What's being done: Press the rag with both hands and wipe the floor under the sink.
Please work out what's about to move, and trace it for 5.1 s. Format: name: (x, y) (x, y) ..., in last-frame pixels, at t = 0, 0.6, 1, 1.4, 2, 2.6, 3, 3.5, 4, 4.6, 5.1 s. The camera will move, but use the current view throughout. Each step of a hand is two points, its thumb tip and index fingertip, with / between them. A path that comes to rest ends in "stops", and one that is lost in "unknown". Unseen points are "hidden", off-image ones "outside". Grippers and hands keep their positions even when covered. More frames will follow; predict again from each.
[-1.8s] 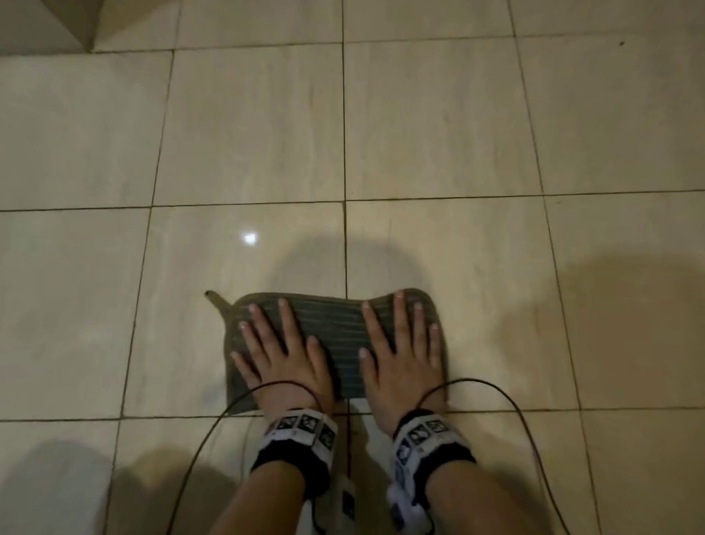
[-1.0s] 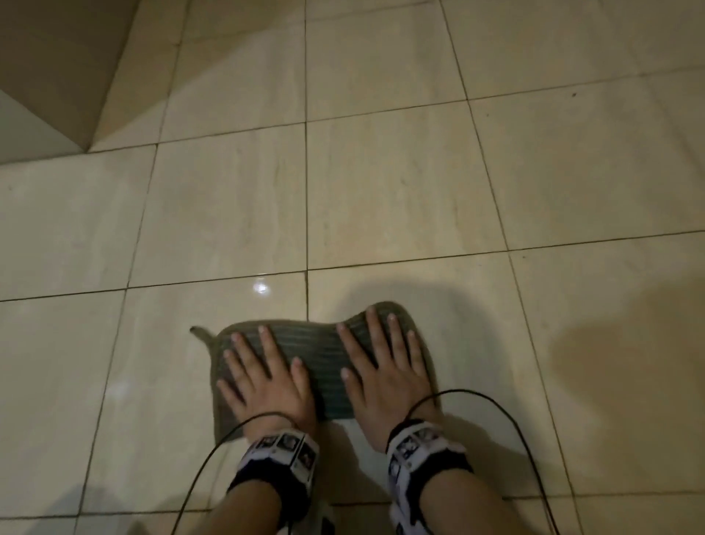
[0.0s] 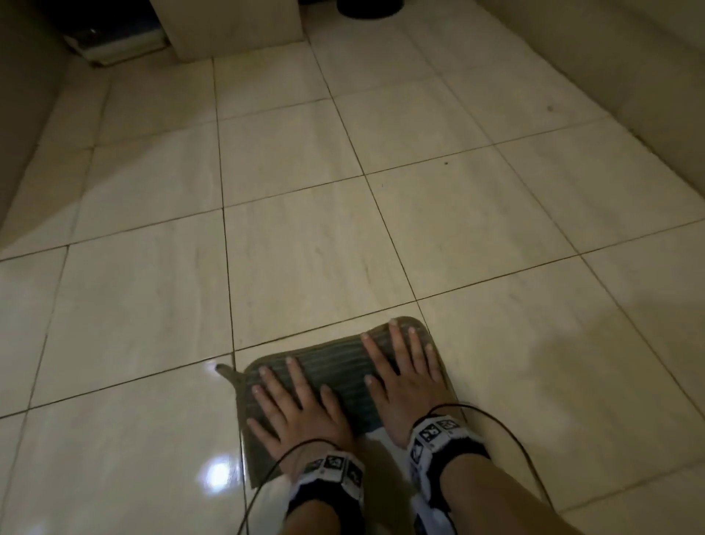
green striped rag: (342, 388) (359, 482) (359, 486) (352, 495) (360, 498) (359, 501) (398, 488) (516, 473) (520, 474) (545, 463) (532, 399)
left hand: (324, 385)/(284, 359) (360, 502)/(310, 437) (347, 496)/(322, 453) (348, 515)/(319, 457) (335, 509)/(301, 457) (336, 506)/(300, 459) (375, 491)/(329, 451) (506, 492)/(453, 445) (532, 514)/(483, 460) (581, 505)/(516, 447) (551, 421)/(509, 374)
right hand: (370, 372)/(370, 331) (378, 513)/(396, 431) (382, 514)/(399, 438) (385, 490)/(399, 427) (384, 496)/(396, 430) (385, 502)/(392, 433) (425, 480)/(422, 419) (546, 456)/(535, 400) (555, 461)/(542, 407) (583, 448)/(568, 396) (554, 387)/(555, 340)

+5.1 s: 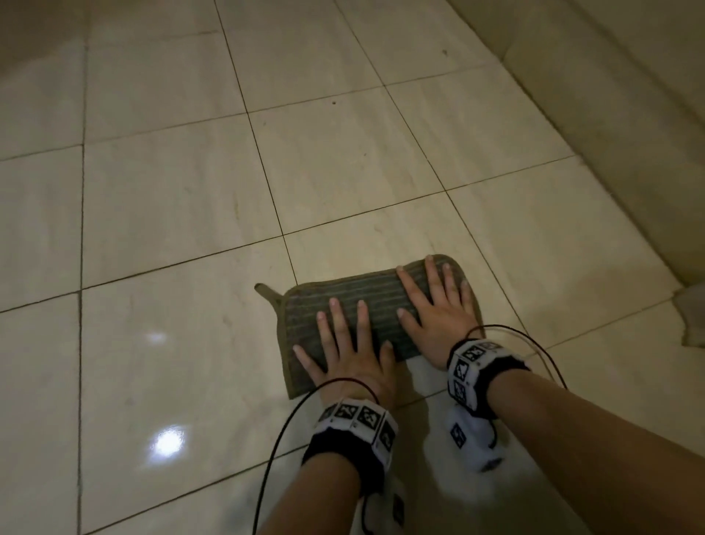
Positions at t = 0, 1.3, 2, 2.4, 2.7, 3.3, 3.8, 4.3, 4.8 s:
green striped rag: (378, 320) (366, 248) (394, 362) (386, 293) (380, 242) (397, 325) (389, 239) (410, 320) (434, 221)
left hand: (387, 336)/(359, 299) (369, 257)/(351, 225) (406, 380)/(381, 355) (396, 310)/(371, 269) (386, 262)/(367, 223) (402, 351)/(376, 303) (394, 259)/(376, 221) (414, 347)/(397, 298) (442, 232)/(425, 201)
right hand: (400, 309)/(404, 266) (387, 253)/(388, 218) (424, 368)/(422, 330) (402, 297)/(404, 254) (393, 255)/(398, 220) (416, 337)/(417, 295) (397, 246)/(400, 216) (426, 318)/(434, 276) (438, 214)/(445, 187)

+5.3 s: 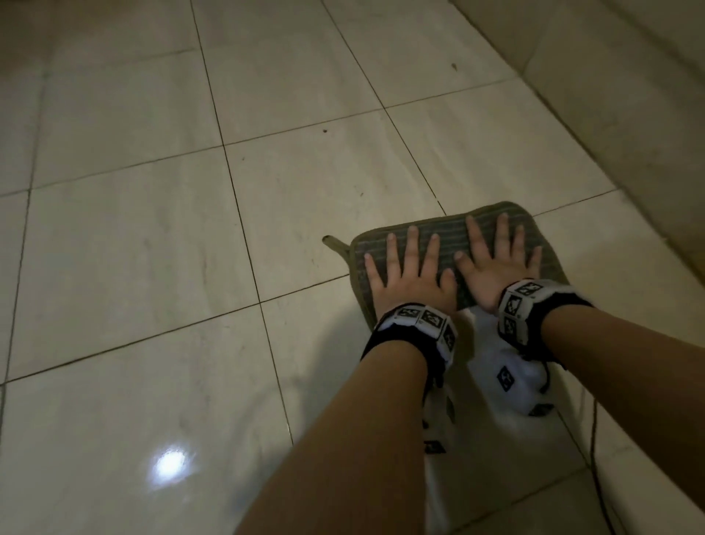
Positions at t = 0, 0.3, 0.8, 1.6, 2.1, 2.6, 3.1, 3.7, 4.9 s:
green striped rag: (454, 263) (307, 283) (371, 412) (475, 428) (555, 347) (563, 317) (587, 336) (639, 295) (646, 262)
left hand: (449, 268)/(433, 234) (298, 289)/(287, 252) (370, 428)/(345, 375) (473, 431)/(460, 374) (552, 351)/(544, 302) (559, 315)/(565, 273) (591, 346)/(605, 293) (650, 307)/(609, 227) (663, 270)/(629, 204)
right hand: (456, 251)/(472, 219) (313, 275)/(330, 236) (381, 400)/(390, 345) (484, 425)/(498, 373) (562, 347)/(584, 308) (560, 324)/(581, 300) (597, 353)/(649, 344) (657, 333)/outside (644, 300)/outside

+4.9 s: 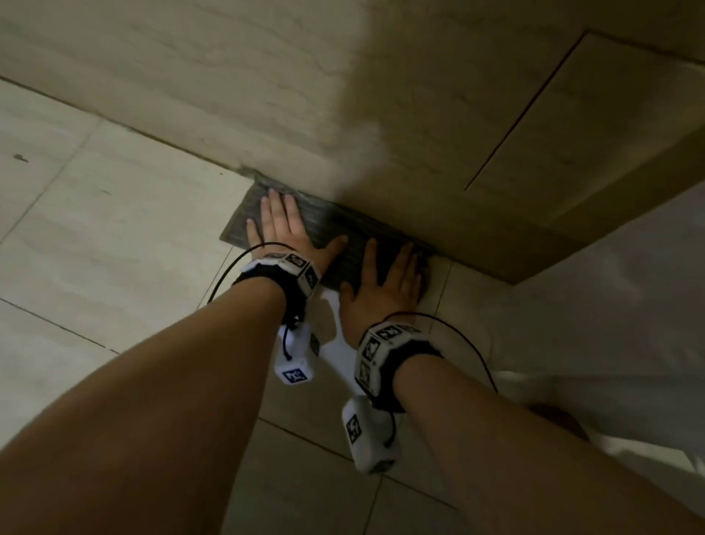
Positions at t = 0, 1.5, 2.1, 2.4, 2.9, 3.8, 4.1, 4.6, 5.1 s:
green striped rag: (328, 243) (313, 402) (369, 331) (393, 474) (424, 455) (548, 339) (570, 335) (510, 323) (552, 353)
left hand: (344, 236)/(285, 193) (322, 398)/(261, 383) (381, 340)/(317, 289) (410, 480)/(353, 415) (438, 444)/(366, 396) (546, 325)/(480, 280) (590, 332)/(513, 290) (510, 308)/(439, 263) (560, 350)/(497, 299)
right hand: (345, 281)/(376, 238) (337, 446)/(362, 406) (391, 370)/(412, 328) (423, 524)/(439, 460) (461, 497)/(477, 443) (585, 376)/(607, 337) (577, 395)/(626, 342) (552, 358)/(545, 337) (586, 385)/(603, 341)

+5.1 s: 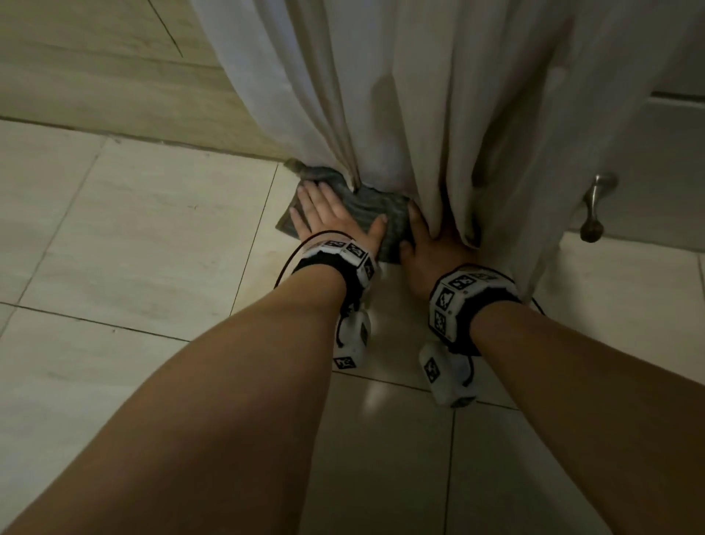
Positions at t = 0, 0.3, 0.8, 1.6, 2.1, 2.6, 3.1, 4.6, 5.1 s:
green striped rag: (374, 220) (366, 286) (368, 339) (373, 314) (371, 334) (371, 218) (360, 225) (319, 460) (318, 469)
left hand: (381, 216)/(318, 184) (364, 278)/(293, 253) (361, 332)/(282, 314) (365, 310)/(291, 282) (365, 332)/(289, 302) (367, 210)/(302, 181) (362, 216)/(297, 188) (321, 489)/(239, 494) (311, 503)/(221, 521)
right hand: (402, 238)/(415, 198) (395, 319)/(413, 281) (388, 365)/(409, 323) (392, 344)/(416, 297) (391, 363)/(418, 315) (389, 236)/(417, 202) (385, 252)/(406, 237) (357, 480)/(357, 408) (353, 487)/(348, 414)

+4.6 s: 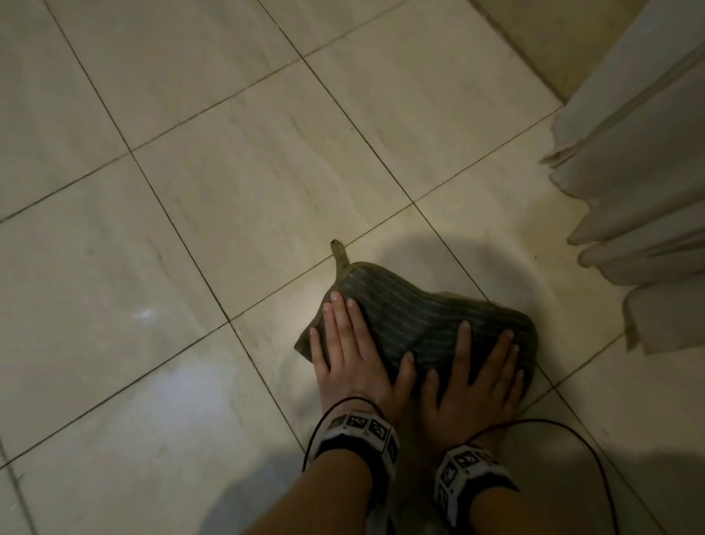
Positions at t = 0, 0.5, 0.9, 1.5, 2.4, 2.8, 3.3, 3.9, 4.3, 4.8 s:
green striped rag: (419, 335) (420, 339) (448, 436) (441, 390) (428, 431) (429, 412) (375, 315) (487, 430) (346, 337) (440, 435)
left hand: (408, 353)/(349, 306) (405, 352)/(337, 308) (450, 470)/(384, 431) (442, 406)/(399, 361) (434, 452)/(386, 410) (435, 437)/(382, 399) (376, 325)/(326, 296) (509, 452)/(439, 416) (341, 347)/(288, 324) (450, 432)/(395, 423)
right hand: (434, 370)/(469, 330) (431, 371)/(462, 327) (487, 455)/(477, 389) (449, 385)/(454, 329) (440, 422)/(439, 371) (436, 404)/(424, 351) (387, 307)/(377, 259) (498, 423)/(478, 369) (356, 327)/(344, 278) (444, 413)/(422, 366)

